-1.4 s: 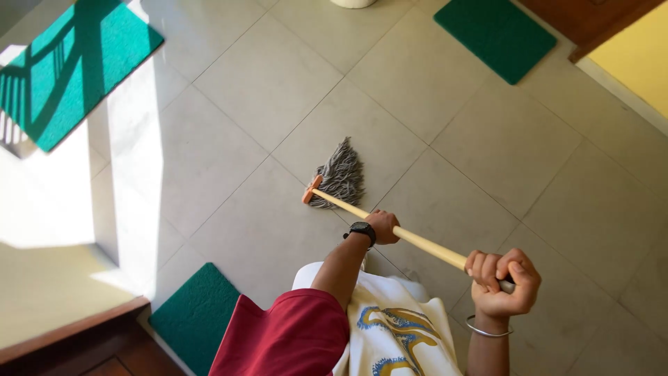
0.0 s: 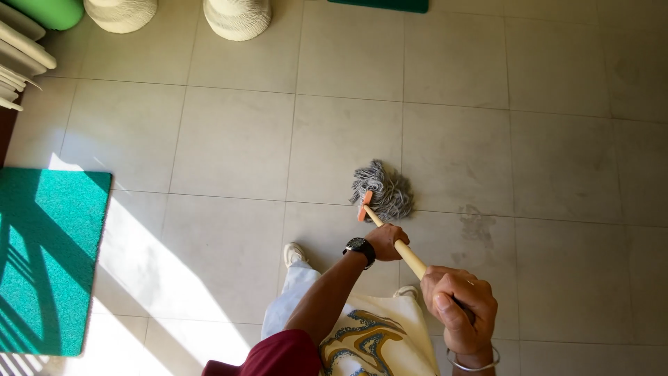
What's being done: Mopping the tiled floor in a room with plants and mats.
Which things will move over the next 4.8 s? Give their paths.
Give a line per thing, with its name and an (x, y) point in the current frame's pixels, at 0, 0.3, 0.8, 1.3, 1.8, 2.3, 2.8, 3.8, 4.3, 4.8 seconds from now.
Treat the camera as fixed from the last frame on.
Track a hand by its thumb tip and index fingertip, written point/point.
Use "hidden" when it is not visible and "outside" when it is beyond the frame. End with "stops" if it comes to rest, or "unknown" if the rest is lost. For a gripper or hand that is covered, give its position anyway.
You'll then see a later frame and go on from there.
string mop with wooden handle: (375, 217) (297, 196) (184, 169) (85, 128) outside outside outside (175, 109) (57, 83) outside
left hand: (399, 252)/(397, 251) (345, 228)/(343, 227) (257, 195)/(255, 196) (166, 156)/(165, 156) (79, 119)/(70, 119) outside (19, 125)/(16, 120) (224, 152)/(227, 149) (148, 124)/(146, 126) (47, 141)/(43, 143)
right hand: (434, 298)/(442, 313) (355, 244)/(361, 261) (220, 190)/(232, 199) (112, 128)/(116, 134) (12, 98)/(26, 110) outside outside (201, 140)/(194, 140) (22, 51)/(19, 57) outside

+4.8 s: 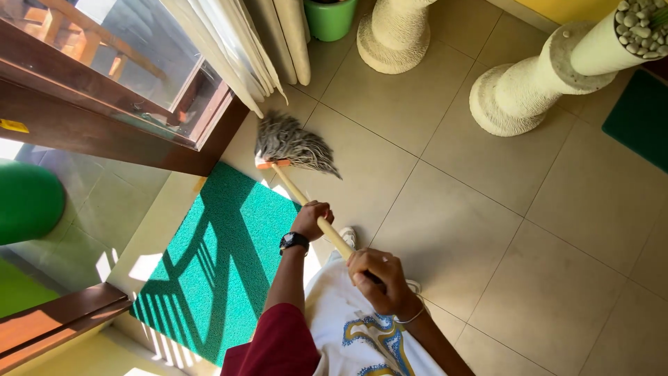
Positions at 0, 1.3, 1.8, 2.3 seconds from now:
string mop with wooden handle: (294, 190) (483, 233) (519, 94) (523, 13)
left hand: (330, 216)/(327, 219) (484, 258)/(486, 255) (522, 150)/(513, 153) (500, 86)/(499, 78)
right hand: (359, 277)/(361, 279) outside outside (533, 47)/(527, 56)

